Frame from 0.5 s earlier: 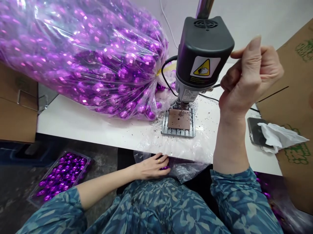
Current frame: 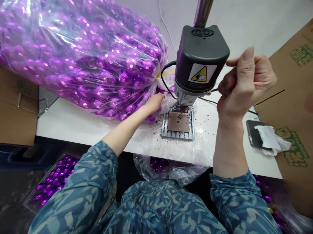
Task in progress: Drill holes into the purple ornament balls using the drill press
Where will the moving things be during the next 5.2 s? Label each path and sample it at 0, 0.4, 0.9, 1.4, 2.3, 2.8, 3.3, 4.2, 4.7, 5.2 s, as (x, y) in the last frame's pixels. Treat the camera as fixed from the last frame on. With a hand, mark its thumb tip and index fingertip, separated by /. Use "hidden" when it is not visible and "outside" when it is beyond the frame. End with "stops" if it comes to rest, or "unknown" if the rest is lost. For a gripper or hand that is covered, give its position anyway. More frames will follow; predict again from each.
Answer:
drill press feed lever: (214, 90) (215, 91) (214, 91) (213, 92) (215, 93) (214, 93) (213, 94) (211, 97) (210, 99) (216, 92)
purple ornament ball: (159, 107) (160, 106) (161, 105) (163, 108) (175, 116) (179, 119) stops
left hand: (161, 104)/(166, 101) (158, 110)/(162, 106) (165, 111)/(164, 103) (158, 105)/(160, 103) (177, 120)/(173, 112) (181, 125)/(177, 115) (182, 126)/(179, 115) (182, 126)/(178, 114) (183, 126)/(179, 114) (181, 125)/(175, 115)
right hand: (262, 47)/(227, 67) (260, 48)/(227, 68) (263, 50)/(226, 69) (257, 53)/(225, 70) (254, 60)/(224, 73) (258, 59)/(222, 73) (254, 67)/(222, 80) (236, 99)/(218, 100) (225, 114)/(212, 107) (289, 23)/(228, 61)

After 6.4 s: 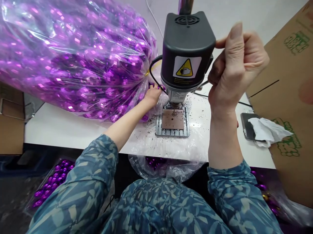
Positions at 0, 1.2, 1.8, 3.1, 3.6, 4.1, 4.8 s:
drill press feed lever: (204, 83) (205, 86) (203, 89) (202, 92) (203, 87) stops
purple ornament ball: (156, 88) (172, 115) (173, 118) (173, 117) (163, 166) hidden hidden
purple ornament ball: hidden (153, 90) (153, 90) (153, 90) (153, 90) (154, 91) (156, 97)
left hand: (155, 94)/(161, 91) (174, 119)/(169, 112) (177, 122)/(172, 112) (177, 121)/(173, 112) (168, 167)/(167, 156) (156, 99)/(161, 96) (160, 103)/(158, 94)
right hand: (240, 24)/(216, 51) (281, 3)/(218, 52) (247, 42)/(213, 64) (227, 86)/(208, 88) (256, 35)/(215, 59) (247, 33)/(214, 59) (254, 38)/(213, 62)

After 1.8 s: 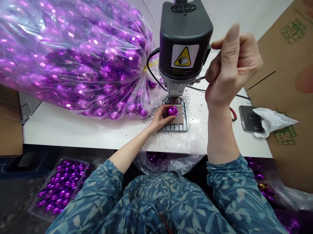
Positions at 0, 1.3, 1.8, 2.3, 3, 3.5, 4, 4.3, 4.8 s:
purple ornament ball: (173, 112) (173, 111) (165, 157) hidden hidden hidden hidden hidden hidden
purple ornament ball: (152, 84) (152, 84) (152, 84) (152, 86) (155, 91) (162, 115) (168, 108) (169, 109) (174, 112)
left hand: (177, 117)/(172, 107) (177, 116)/(172, 107) (169, 160)/(168, 150) (155, 95)/(160, 92) (159, 98)/(157, 90) (161, 108)/(160, 110) (169, 108)/(163, 106) (170, 109)/(164, 106) (176, 115)/(170, 108)
right hand: (245, 26)/(211, 53) (225, 74)/(207, 79) (254, 16)/(213, 48) (244, 16)/(212, 48) (252, 20)/(211, 51) (254, 24)/(212, 50) (242, 25)/(212, 53) (241, 29)/(209, 55) (259, 9)/(213, 40)

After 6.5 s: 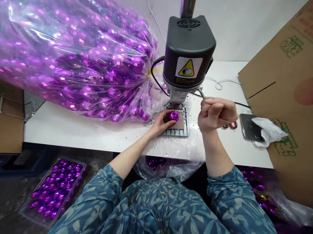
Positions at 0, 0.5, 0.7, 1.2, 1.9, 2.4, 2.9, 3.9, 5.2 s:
drill press feed lever: (202, 94) (204, 87) (203, 86) (203, 86) (203, 87) (201, 88) (201, 88) (201, 89) (200, 92)
purple ornament ball: (174, 116) (170, 119) (166, 160) hidden hidden hidden hidden hidden hidden
purple ornament ball: hidden hidden hidden hidden (152, 101) (165, 119) (160, 121) (167, 115) (173, 116)
left hand: (177, 121)/(173, 112) (173, 123)/(167, 115) (170, 165)/(170, 157) (157, 107)/(163, 104) (156, 104)/(153, 94) (161, 115)/(162, 116) (158, 115)/(160, 117) (169, 116)/(164, 111) (178, 121)/(172, 113)
right hand: (216, 106)/(204, 102) (245, 39)/(214, 64) (237, 46)/(213, 64) (239, 46)/(214, 65) (240, 47)/(212, 66) (238, 51)/(213, 66) (238, 53)/(216, 67) (233, 50)/(213, 63) (231, 81)/(211, 89)

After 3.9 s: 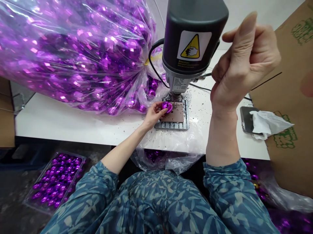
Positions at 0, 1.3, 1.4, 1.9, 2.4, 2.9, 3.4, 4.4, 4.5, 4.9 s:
drill press feed lever: (207, 75) (205, 79) (204, 80) (205, 82) (207, 76) stops
purple ornament ball: (167, 107) (173, 109) (173, 109) (174, 109) (173, 109) (161, 157) hidden hidden hidden hidden
purple ornament ball: hidden hidden hidden hidden hidden hidden (153, 84) (166, 105) (167, 105) (171, 105)
left hand: (169, 108)/(164, 103) (178, 114)/(172, 105) (178, 114)/(173, 105) (178, 114)/(173, 105) (178, 113)/(173, 105) (164, 170)/(164, 159) (158, 96)/(160, 92) (168, 105)/(161, 102) (170, 106)/(163, 103) (174, 109)/(166, 103)
right hand: (255, 16)/(223, 42) (245, 62)/(218, 76) (239, 68)/(216, 81) (229, 89)/(212, 87) (253, 48)/(221, 61) (269, 3)/(225, 42) (266, 6)/(224, 42) (267, 8)/(226, 44) (267, 7)/(226, 45) (277, 9)/(227, 45)

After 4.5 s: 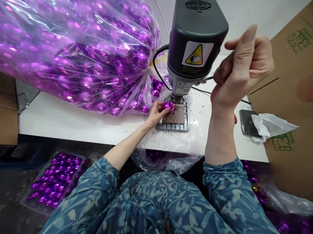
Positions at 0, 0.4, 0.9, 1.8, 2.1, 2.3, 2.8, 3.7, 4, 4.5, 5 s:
drill press feed lever: (209, 78) (209, 79) (209, 78) (207, 83) (207, 84) (206, 85) (206, 87) (210, 76) stops
purple ornament ball: (169, 107) (172, 107) (175, 111) (175, 111) (175, 111) (175, 111) (174, 111) hidden hidden hidden hidden
purple ornament ball: hidden hidden hidden hidden hidden hidden hidden hidden (156, 85) (155, 89) (165, 109)
left hand: (171, 108)/(165, 104) (175, 111)/(168, 105) (176, 117)/(173, 105) (177, 117)/(174, 105) (176, 118)/(174, 105) (176, 117)/(174, 105) (177, 118)/(173, 106) (164, 134)/(170, 132) (160, 97)/(164, 93) (155, 90)/(152, 84) (167, 111)/(163, 105)
right hand: (261, 26)/(226, 53) (269, 28)/(227, 54) (264, 30)/(224, 54) (244, 66)/(217, 79) (235, 82)/(216, 85) (228, 94)/(213, 91) (224, 98)/(208, 97) (259, 20)/(225, 49) (263, 22)/(224, 51) (267, 26)/(223, 54) (262, 29)/(223, 54)

